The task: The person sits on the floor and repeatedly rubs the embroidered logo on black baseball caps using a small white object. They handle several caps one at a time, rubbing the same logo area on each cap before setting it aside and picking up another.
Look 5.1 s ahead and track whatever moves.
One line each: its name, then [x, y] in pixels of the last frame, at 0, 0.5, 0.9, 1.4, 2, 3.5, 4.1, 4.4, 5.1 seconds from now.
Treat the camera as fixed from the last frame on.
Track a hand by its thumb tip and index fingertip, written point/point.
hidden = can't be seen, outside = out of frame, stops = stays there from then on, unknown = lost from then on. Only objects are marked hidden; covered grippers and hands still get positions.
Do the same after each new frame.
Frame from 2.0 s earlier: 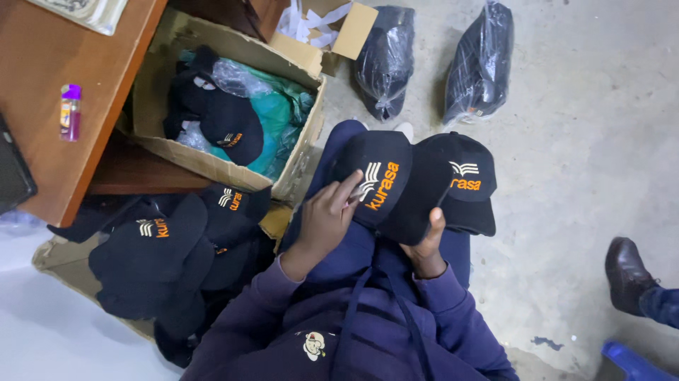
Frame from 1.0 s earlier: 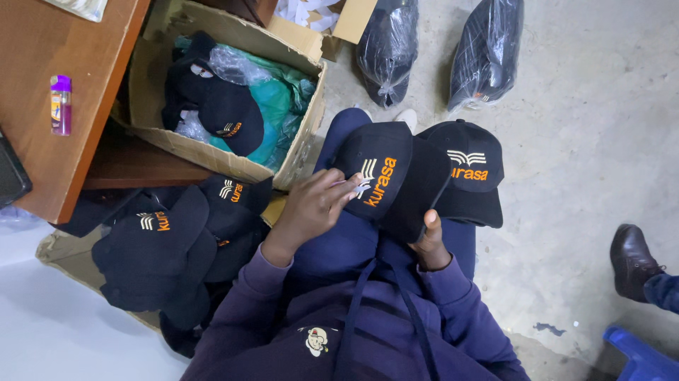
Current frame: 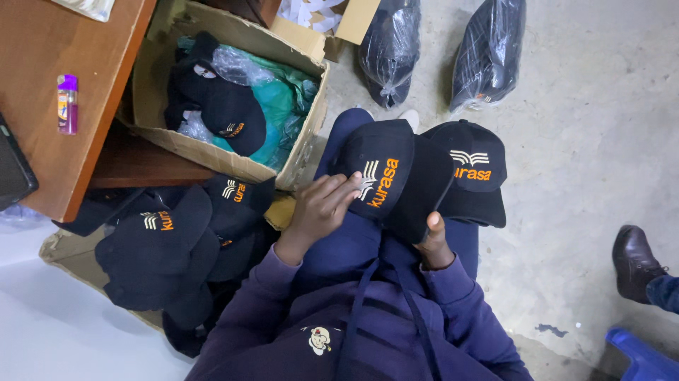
small pink thread snips: [358, 187] [358, 186] [354, 193] [358, 191] [358, 189] [361, 195] [364, 191] [368, 193] [372, 195]
left hand: [362, 196]/[364, 188] [359, 195]/[363, 187] [359, 207]/[358, 192] [362, 206]/[361, 192] [358, 203]/[365, 192] [362, 209]/[363, 190] [368, 204]/[377, 192] stops
right hand: [435, 222]/[407, 197] [437, 219]/[407, 200] [448, 212]/[413, 195] [445, 210]/[406, 199] [450, 209]/[408, 197] [442, 203]/[402, 193] [432, 204]/[402, 187] stops

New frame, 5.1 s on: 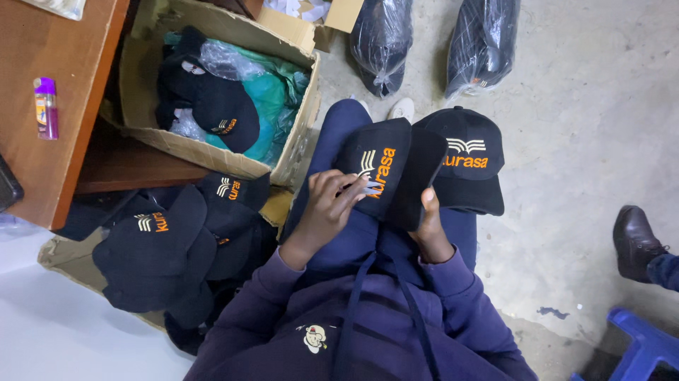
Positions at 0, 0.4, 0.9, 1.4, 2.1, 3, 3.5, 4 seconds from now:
right hand: [429, 196]/[403, 178] [427, 196]/[406, 179] [424, 195]/[401, 185] [428, 192]/[399, 181] [425, 202]/[393, 184] [445, 191]/[409, 181] [446, 188]/[408, 177] [447, 192]/[416, 187]

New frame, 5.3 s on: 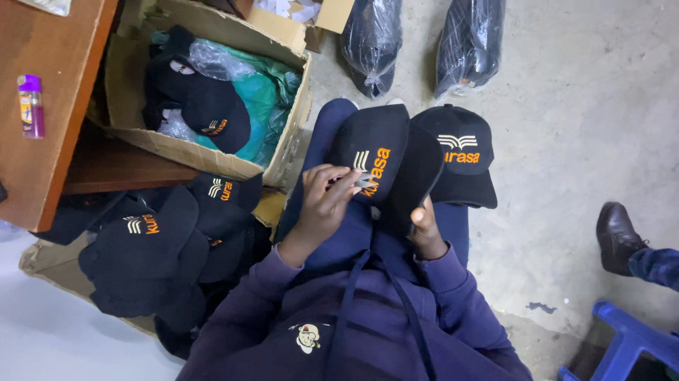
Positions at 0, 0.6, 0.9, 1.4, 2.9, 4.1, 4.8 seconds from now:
black cap with kurasa logo: [386, 161] [383, 152] [384, 153] [384, 153] [262, 163] [146, 211] [146, 211]
black cap with kurasa logo: [458, 153] [458, 153] [458, 153] [458, 153] [458, 153] [455, 135] [412, 160]
small pink thread snips: [361, 181] [360, 169] [361, 174] [361, 173] [347, 231] [407, 173] [402, 224]
left hand: [359, 192]/[361, 177] [364, 183]/[364, 166] [362, 188]/[366, 172] [361, 186]/[366, 173] [319, 218]/[324, 191] [411, 184]/[422, 161] [415, 230]/[410, 200]
right hand: [415, 218]/[402, 181] [406, 231]/[407, 179] [412, 224]/[407, 173] [409, 220]/[405, 170] [419, 199]/[368, 180] [361, 216]/[362, 216] [424, 221]/[402, 192]

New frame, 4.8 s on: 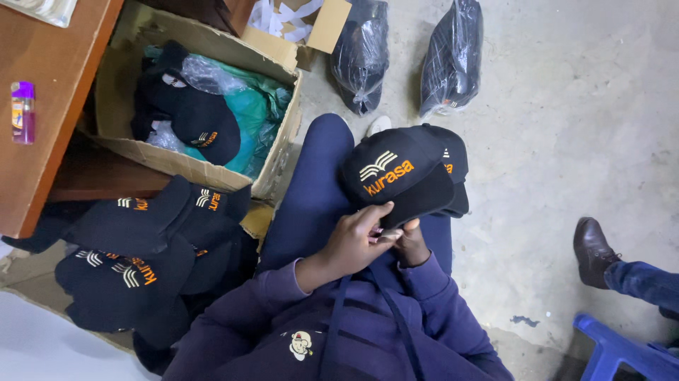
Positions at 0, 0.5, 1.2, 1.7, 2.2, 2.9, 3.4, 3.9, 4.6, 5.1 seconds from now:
black cap with kurasa logo: [397, 175] [381, 174] [377, 178] stops
small pink thread snips: [386, 234] [349, 182] [341, 184] [344, 186] [345, 187] [342, 194] [341, 196] [343, 195] stops
left hand: [398, 240]/[393, 211] [355, 197]/[359, 180] [343, 201]/[352, 187] [347, 200]/[356, 189] [344, 197]/[350, 189] [342, 207]/[346, 190] [344, 207]/[345, 191] [347, 206]/[349, 189] [347, 202]/[351, 192] [346, 200]/[350, 190]
right hand: [408, 233]/[387, 206] [439, 205]/[407, 186] [432, 205]/[391, 186] [427, 208]/[385, 191] [423, 211]/[384, 192] [429, 207]/[390, 191] [423, 202]/[388, 189] [436, 203]/[397, 187] stops

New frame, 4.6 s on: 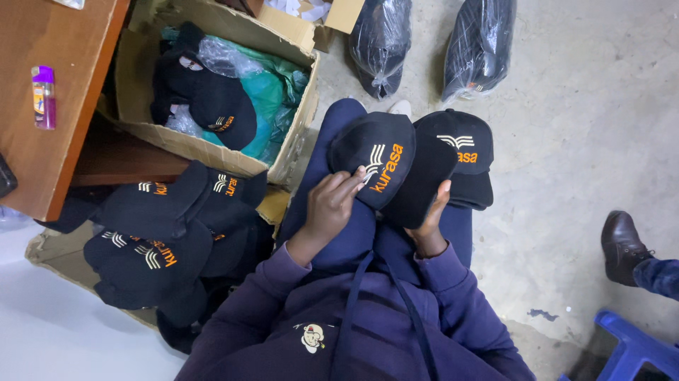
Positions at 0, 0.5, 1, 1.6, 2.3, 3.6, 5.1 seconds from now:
small pink thread snips: [359, 180] [360, 180] [372, 188] [374, 188] [372, 186] [371, 185] [372, 191]
left hand: [363, 190]/[368, 180] [362, 189]/[367, 178] [376, 201]/[375, 189] stops
right hand: [452, 191]/[410, 176] [455, 194]/[413, 176] [443, 188]/[406, 173] [438, 188]/[394, 172] [437, 191]/[404, 160] [439, 191]/[401, 164] [452, 179]/[404, 161]

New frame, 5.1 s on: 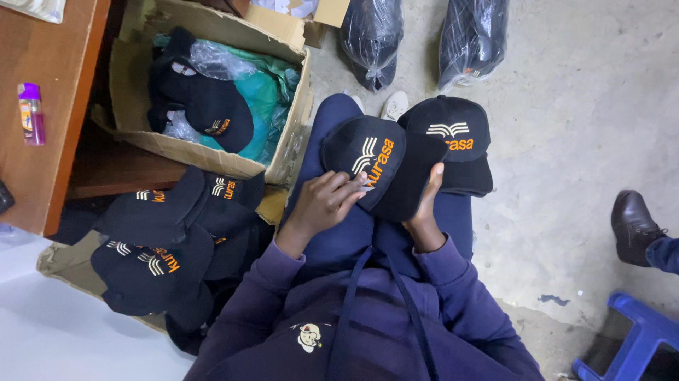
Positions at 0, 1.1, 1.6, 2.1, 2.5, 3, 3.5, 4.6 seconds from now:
black cap with kurasa logo: [384, 166] [384, 168] [385, 159] [274, 152] [94, 237] [105, 222] stops
black cap with kurasa logo: [452, 142] [452, 142] [452, 142] [452, 142] [452, 142] [452, 142] [437, 111] [399, 146]
small pink thread snips: [362, 186] [361, 182] [360, 189] [354, 210] [152, 205] [406, 202] [395, 162] [365, 160]
left hand: [366, 198]/[367, 185] [369, 196]/[371, 183] [390, 225]/[378, 181] [338, 212]/[341, 197] [153, 221]/[151, 222] [403, 205]/[413, 187] [397, 164]/[400, 152] [368, 177]/[368, 157]
right hand: [443, 169]/[395, 154] [445, 170]/[401, 152] [456, 179]/[419, 152] [407, 204]/[379, 197] [364, 221]/[341, 198] [364, 207]/[361, 205] [365, 208]/[362, 212] [454, 180]/[423, 171]

